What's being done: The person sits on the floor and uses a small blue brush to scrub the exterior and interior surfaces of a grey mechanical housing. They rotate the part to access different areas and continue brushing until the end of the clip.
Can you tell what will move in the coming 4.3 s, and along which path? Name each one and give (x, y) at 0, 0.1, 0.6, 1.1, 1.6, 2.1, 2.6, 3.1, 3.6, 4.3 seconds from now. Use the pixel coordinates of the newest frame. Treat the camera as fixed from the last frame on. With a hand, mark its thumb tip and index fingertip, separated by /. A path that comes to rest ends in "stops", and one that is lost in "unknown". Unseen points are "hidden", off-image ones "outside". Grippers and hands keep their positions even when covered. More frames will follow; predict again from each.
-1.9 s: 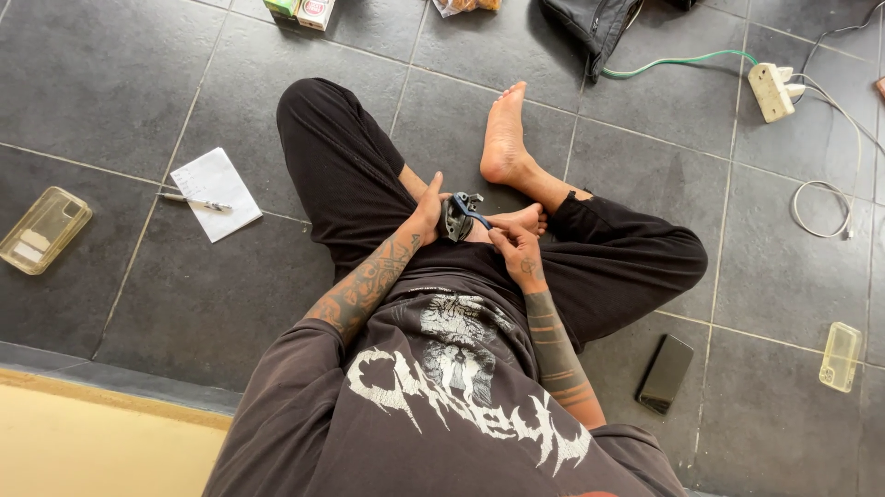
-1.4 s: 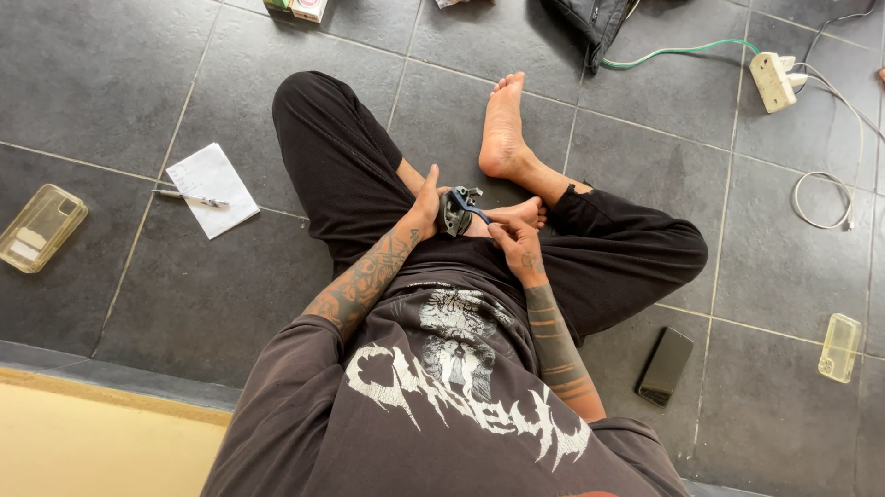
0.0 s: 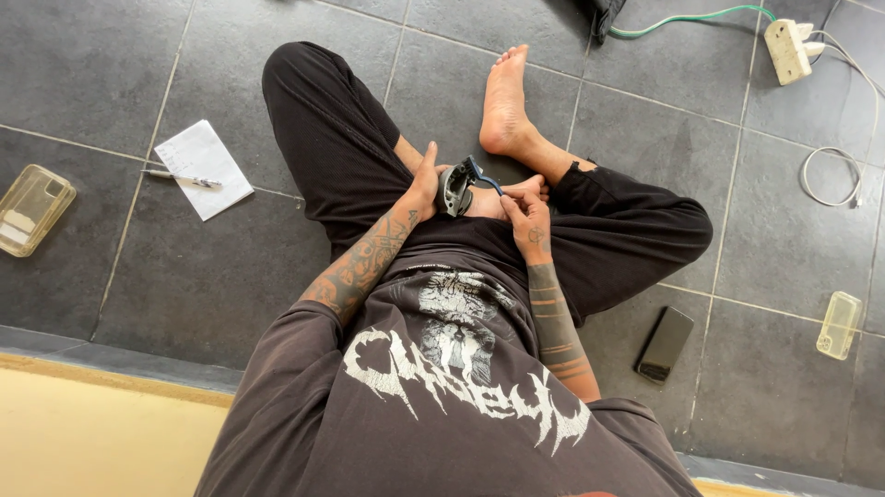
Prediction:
grey metal mechanical housing: (455, 189) (455, 192) (454, 193) (464, 192) (462, 198) (473, 205) (469, 210) (470, 213) (453, 194) (325, 145)
small blue brush: (488, 181) (481, 187) (497, 186) (505, 184) (489, 194) (487, 203) (487, 198) (483, 187) (485, 167) (411, 153)
left hand: (435, 141)/(465, 170) (434, 143)/(464, 170) (440, 142)/(475, 167) (447, 141)/(481, 168) (442, 149)/(477, 175) (456, 158)/(485, 182) (466, 162)/(490, 188) (467, 166)/(491, 186) (443, 161)/(458, 163) (294, 115)/(342, 104)
right hand: (501, 198)/(499, 190) (496, 202)/(494, 194) (508, 201)/(508, 192) (514, 200)/(512, 192) (503, 213)/(503, 205) (507, 213)/(506, 206) (506, 194)/(504, 188) (495, 186)/(503, 179) (498, 165)/(511, 164) (422, 149)/(441, 147)

